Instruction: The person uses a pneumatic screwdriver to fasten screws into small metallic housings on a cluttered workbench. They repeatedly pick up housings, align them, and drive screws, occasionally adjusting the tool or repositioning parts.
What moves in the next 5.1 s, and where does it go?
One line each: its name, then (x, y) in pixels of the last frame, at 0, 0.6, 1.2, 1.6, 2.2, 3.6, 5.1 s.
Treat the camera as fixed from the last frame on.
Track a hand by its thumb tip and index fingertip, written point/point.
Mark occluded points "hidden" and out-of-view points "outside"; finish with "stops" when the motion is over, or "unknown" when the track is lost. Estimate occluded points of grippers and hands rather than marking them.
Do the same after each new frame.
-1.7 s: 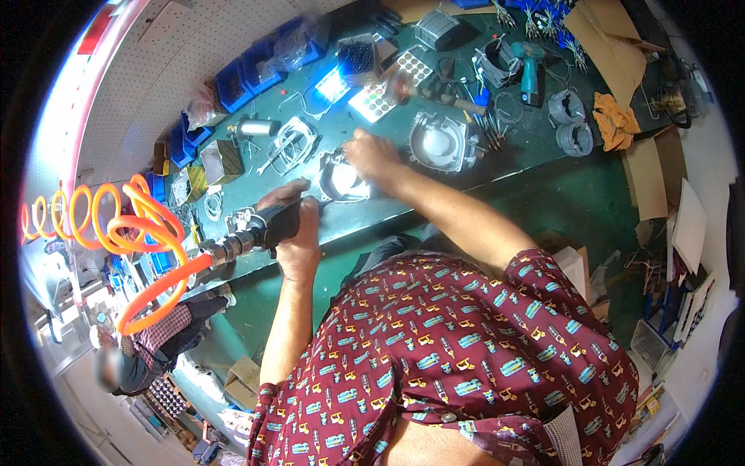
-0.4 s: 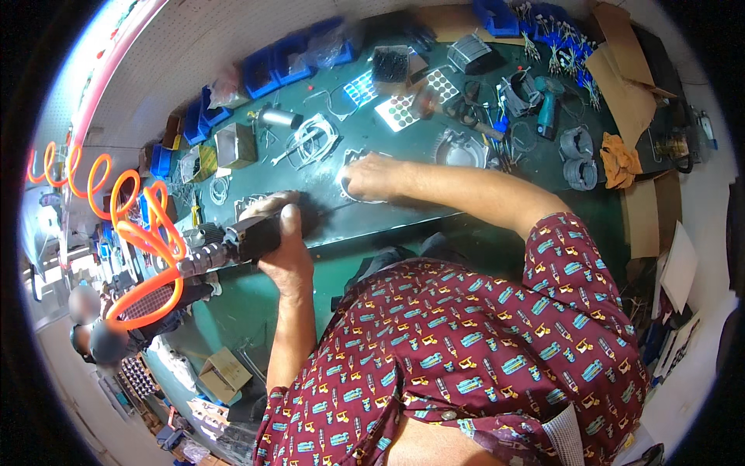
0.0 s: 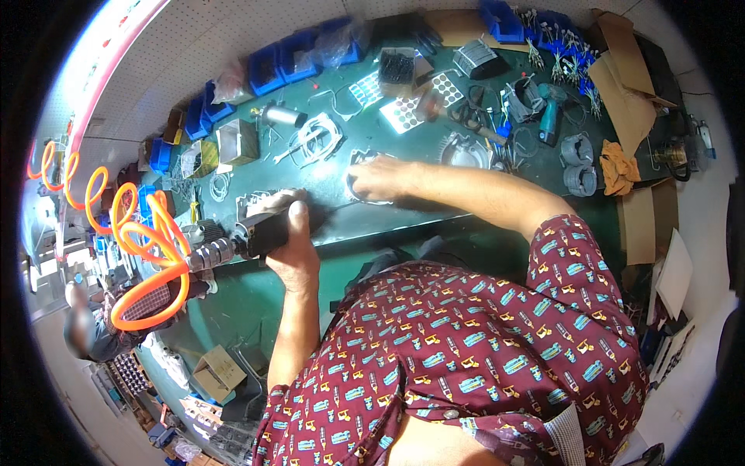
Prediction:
black pneumatic screwdriver with orange coiled hose: (264, 234) (266, 236) (271, 234) (265, 242) (266, 245) (275, 204) (279, 200)
left hand: (299, 206)/(280, 200) (297, 211)/(279, 206) (304, 209)/(284, 203) (297, 213)/(279, 207) (294, 217)/(276, 212) (305, 194)/(295, 190) (312, 190)/(299, 183)
right hand: (371, 194)/(366, 194) (372, 195)/(367, 193) (373, 199)/(366, 196) (371, 195)/(365, 192) (363, 183)/(356, 175) (315, 189)/(308, 185) (322, 188)/(313, 178)

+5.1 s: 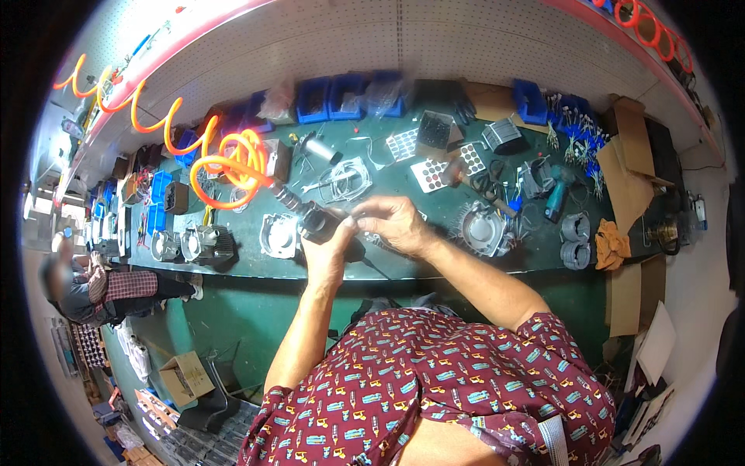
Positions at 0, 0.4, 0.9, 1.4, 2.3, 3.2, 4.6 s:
black pneumatic screwdriver with orange coiled hose: (317, 224) (316, 223) (320, 225) (325, 226) (328, 226) (304, 242) (346, 237)
left hand: (350, 223)/(338, 214) (348, 223)/(336, 214) (351, 228)/(341, 218) (357, 229)/(345, 219) (357, 229)/(349, 223) (335, 237)/(324, 228) (380, 233)/(372, 218)
right hand: (360, 223)/(352, 213) (360, 229)/(355, 218) (365, 234)/(362, 224) (368, 236)/(366, 224) (386, 222)/(378, 219) (399, 239)/(392, 235) (411, 211)/(402, 202)

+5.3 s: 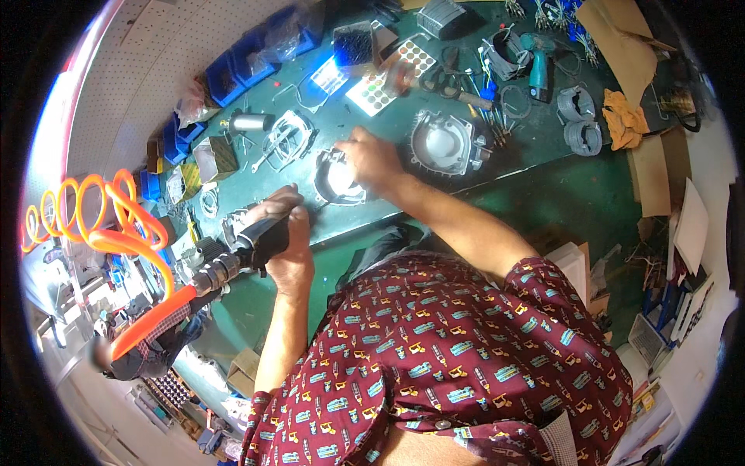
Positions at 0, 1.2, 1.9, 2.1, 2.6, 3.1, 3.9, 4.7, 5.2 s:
black pneumatic screwdriver with orange coiled hose: (263, 240) (243, 261) (238, 270) (237, 271) (231, 276) (236, 277) stops
left hand: (300, 210)/(284, 207) (273, 229)/(256, 224) (264, 238)/(245, 234) (263, 238)/(243, 235) (252, 245)/(236, 240) (257, 244)/(239, 243) (258, 246)/(241, 243) (260, 243)/(242, 240) (257, 249)/(243, 245)
right hand: (350, 154)/(338, 148) (343, 181)/(337, 180) (349, 189)/(342, 191) (351, 189)/(345, 190) (311, 126)/(313, 123) (330, 185)/(325, 176) (353, 192)/(346, 189) (351, 192)/(343, 189) (355, 194)/(348, 193)

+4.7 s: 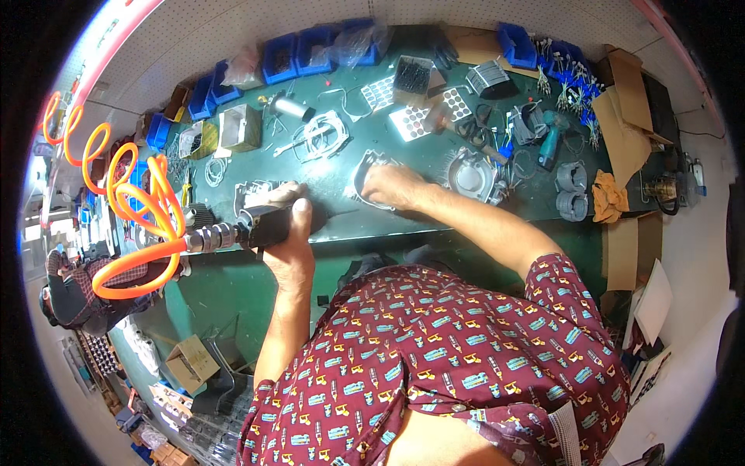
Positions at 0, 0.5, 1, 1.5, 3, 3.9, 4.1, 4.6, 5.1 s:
black pneumatic screwdriver with orange coiled hose: (267, 226) (268, 227) (265, 228) (262, 228) (280, 218) (310, 204) (313, 210) (316, 209) (271, 224)
left hand: (301, 204)/(286, 194) (299, 208)/(286, 199) (297, 206)/(282, 198) (295, 205)/(279, 196) (314, 196)/(300, 187) (349, 193)/(336, 176) (355, 195)/(344, 188) (355, 194)/(341, 188) (314, 196)/(295, 184)
right hand: (375, 198)/(367, 194) (378, 202)/(370, 199) (376, 204)/(368, 199) (378, 201)/(370, 197) (385, 165)/(377, 153) (387, 164)/(373, 154) (386, 165)/(371, 157) (379, 165)/(367, 157) (367, 176)/(361, 171)

